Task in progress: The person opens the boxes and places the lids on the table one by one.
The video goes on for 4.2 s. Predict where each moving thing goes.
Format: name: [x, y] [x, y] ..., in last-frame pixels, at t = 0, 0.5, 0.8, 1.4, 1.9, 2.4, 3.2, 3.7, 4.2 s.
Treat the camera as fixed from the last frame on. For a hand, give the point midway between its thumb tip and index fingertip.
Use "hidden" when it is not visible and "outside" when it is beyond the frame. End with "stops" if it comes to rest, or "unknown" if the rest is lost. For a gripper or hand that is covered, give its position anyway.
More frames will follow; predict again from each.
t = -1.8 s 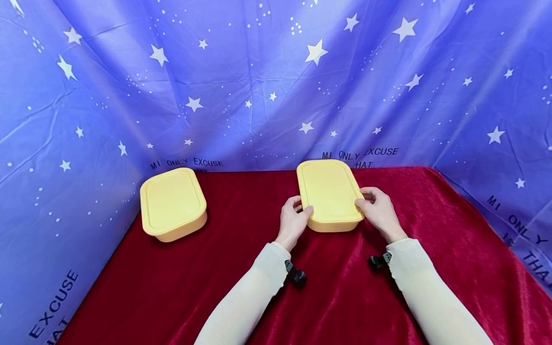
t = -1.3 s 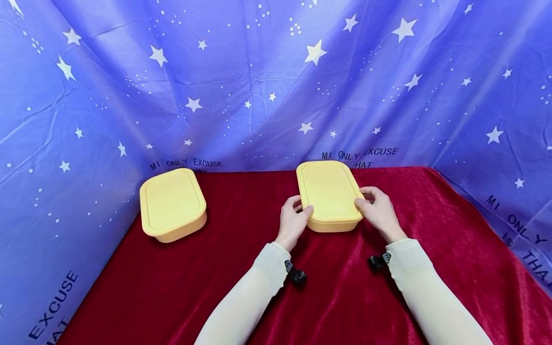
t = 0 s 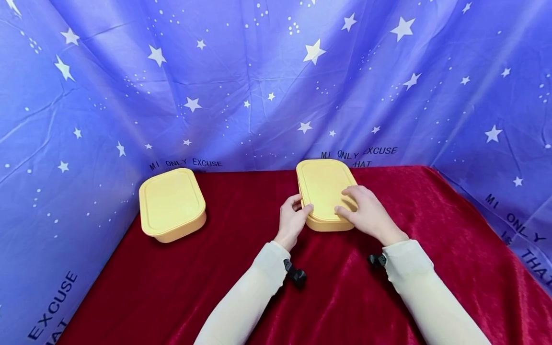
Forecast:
right hand: [347, 202] [336, 219] [336, 221] [342, 220] [344, 221] [343, 219] [344, 217] stops

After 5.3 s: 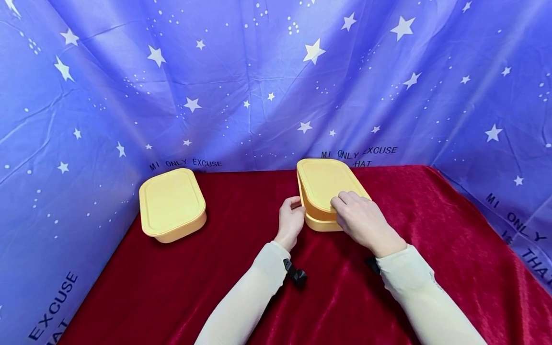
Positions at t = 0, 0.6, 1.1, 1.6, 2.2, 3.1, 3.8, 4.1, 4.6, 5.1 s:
yellow plastic box lid: [332, 184] [332, 183] [333, 181] [333, 179] [333, 177] [334, 174] [336, 170] [337, 169] [339, 165] [343, 162]
right hand: [347, 211] [348, 210] [352, 207] [356, 205] [358, 203] [363, 197] [366, 194] [368, 191] [371, 189] [378, 186]

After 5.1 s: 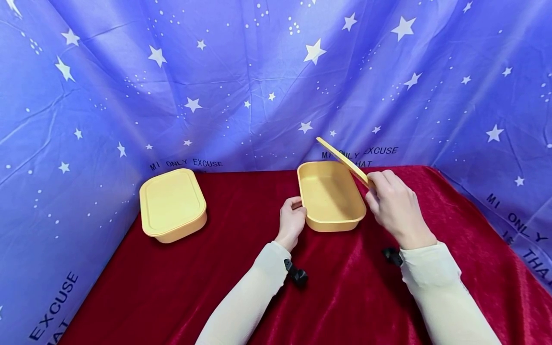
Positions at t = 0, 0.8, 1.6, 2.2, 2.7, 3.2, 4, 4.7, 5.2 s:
yellow plastic box lid: [344, 162] [353, 163] [363, 164] [370, 164] [374, 164] [377, 164] [382, 164] [387, 164] [390, 165]
right hand: [379, 186] [388, 181] [400, 177] [407, 175] [412, 174] [418, 173] [425, 173] [432, 174] [437, 176]

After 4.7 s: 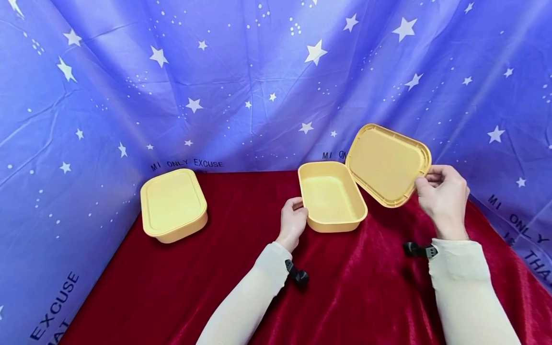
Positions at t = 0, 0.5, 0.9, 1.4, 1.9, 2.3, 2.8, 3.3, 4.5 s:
yellow plastic box lid: [388, 165] [392, 166] [394, 167] [395, 168] [395, 170] [396, 172] [398, 174] [400, 177] [396, 185]
right hand: [433, 175] [438, 177] [440, 181] [441, 184] [440, 186] [438, 187] [441, 192] [442, 195] [431, 206]

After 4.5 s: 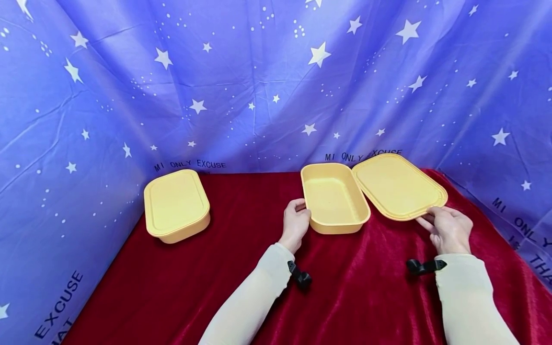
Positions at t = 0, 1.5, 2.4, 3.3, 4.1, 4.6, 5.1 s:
yellow plastic box lid: [399, 187] [393, 193] [391, 196] stops
right hand: [435, 208] [424, 213] [421, 219] [422, 221] [419, 225] [422, 223] [415, 215]

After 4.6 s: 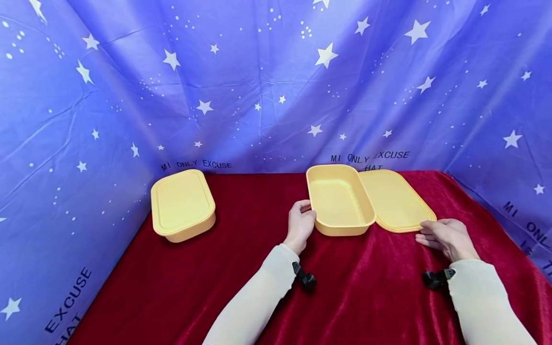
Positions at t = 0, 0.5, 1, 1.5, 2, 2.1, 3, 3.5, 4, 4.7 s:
left hand: [320, 207] [320, 207] [317, 205] [308, 206] [300, 208] [298, 208] [273, 208] [256, 209] [239, 210] [215, 213]
right hand: [430, 226] [423, 218] [407, 215] [392, 212] [378, 204] [374, 203] [332, 201] [314, 201] [297, 200] [279, 202]

